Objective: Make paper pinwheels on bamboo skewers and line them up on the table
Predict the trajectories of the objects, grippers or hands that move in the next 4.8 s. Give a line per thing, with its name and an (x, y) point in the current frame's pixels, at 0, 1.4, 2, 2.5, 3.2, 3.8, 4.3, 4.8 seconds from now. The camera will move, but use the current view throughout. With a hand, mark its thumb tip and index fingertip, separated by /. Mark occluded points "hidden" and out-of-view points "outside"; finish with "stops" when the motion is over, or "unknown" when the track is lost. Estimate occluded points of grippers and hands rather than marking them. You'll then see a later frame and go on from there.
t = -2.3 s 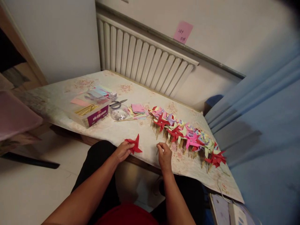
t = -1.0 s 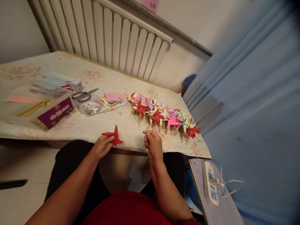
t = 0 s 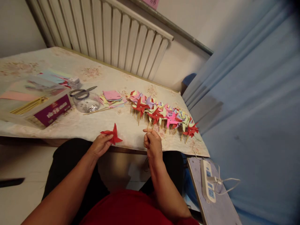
red paper pinwheel: (113, 135) (114, 135) (113, 135) (113, 135) (114, 134) (126, 119) stops
bamboo skewer: (148, 133) (148, 133) (148, 134) (149, 134) (150, 140) (142, 137) (135, 128) (136, 124)
left hand: (114, 135)/(113, 133) (114, 135)/(114, 133) (114, 135)/(113, 133) (114, 135)/(113, 133) (116, 134)/(115, 132) (126, 120)/(126, 118) (126, 117)/(126, 116) (126, 117)/(126, 117)
right hand: (147, 132)/(145, 131) (148, 131)/(146, 133) (147, 132)/(145, 133) (148, 132)/(146, 134) (150, 138)/(147, 139) (141, 133)/(139, 137) (134, 125)/(132, 128) (136, 123)/(133, 125)

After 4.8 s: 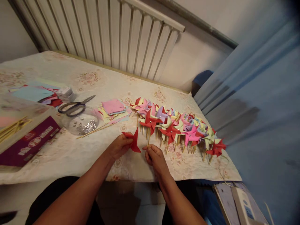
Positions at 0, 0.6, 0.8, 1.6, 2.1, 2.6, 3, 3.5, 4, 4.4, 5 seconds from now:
bamboo skewer: (148, 149) (149, 150) (149, 150) (149, 151) (151, 151) (150, 153) stops
right hand: (147, 148)/(144, 149) (148, 149)/(145, 149) (148, 149)/(146, 151) (149, 148)/(147, 149) (149, 151)/(148, 147) stops

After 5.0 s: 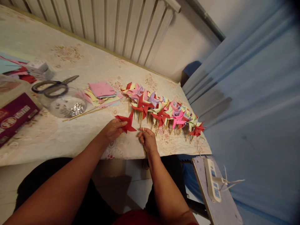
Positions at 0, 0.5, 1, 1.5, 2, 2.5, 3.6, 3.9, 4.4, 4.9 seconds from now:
red paper pinwheel: (128, 123) (128, 123) (128, 123) (128, 123) (128, 124) (129, 124) (129, 124) (129, 124) (130, 125) (132, 129)
left hand: (129, 123)/(131, 120) (129, 123)/(131, 119) (128, 123)/(131, 119) (128, 123)/(131, 119) (129, 123)/(131, 120) (129, 123)/(131, 120) (129, 123)/(131, 120) (129, 123)/(131, 120) (130, 125)/(132, 123) (131, 129)/(132, 128)

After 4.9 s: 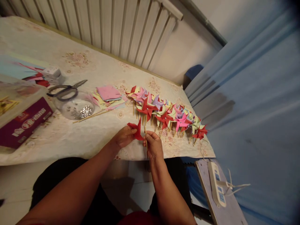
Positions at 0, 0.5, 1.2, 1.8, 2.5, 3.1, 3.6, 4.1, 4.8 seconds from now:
bamboo skewer: (146, 140) (142, 142) (141, 142) (141, 142) (139, 138) stops
left hand: (137, 131)/(138, 130) (136, 131)/(137, 131) (137, 132)/(136, 135) stops
right hand: (145, 135)/(146, 132) (141, 134)/(141, 133) (140, 134)/(141, 134) (139, 135)/(139, 135) stops

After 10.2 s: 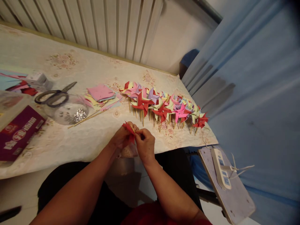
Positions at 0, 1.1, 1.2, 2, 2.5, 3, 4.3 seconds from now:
red paper pinwheel: (130, 131) (132, 125) (129, 122) (128, 118) (125, 118) stops
left hand: (135, 131)/(130, 131) (132, 124)/(131, 122) (130, 122)/(130, 120) (121, 116)/(124, 120) (120, 119)/(122, 124) (120, 119)/(121, 122) (117, 119)/(118, 122)

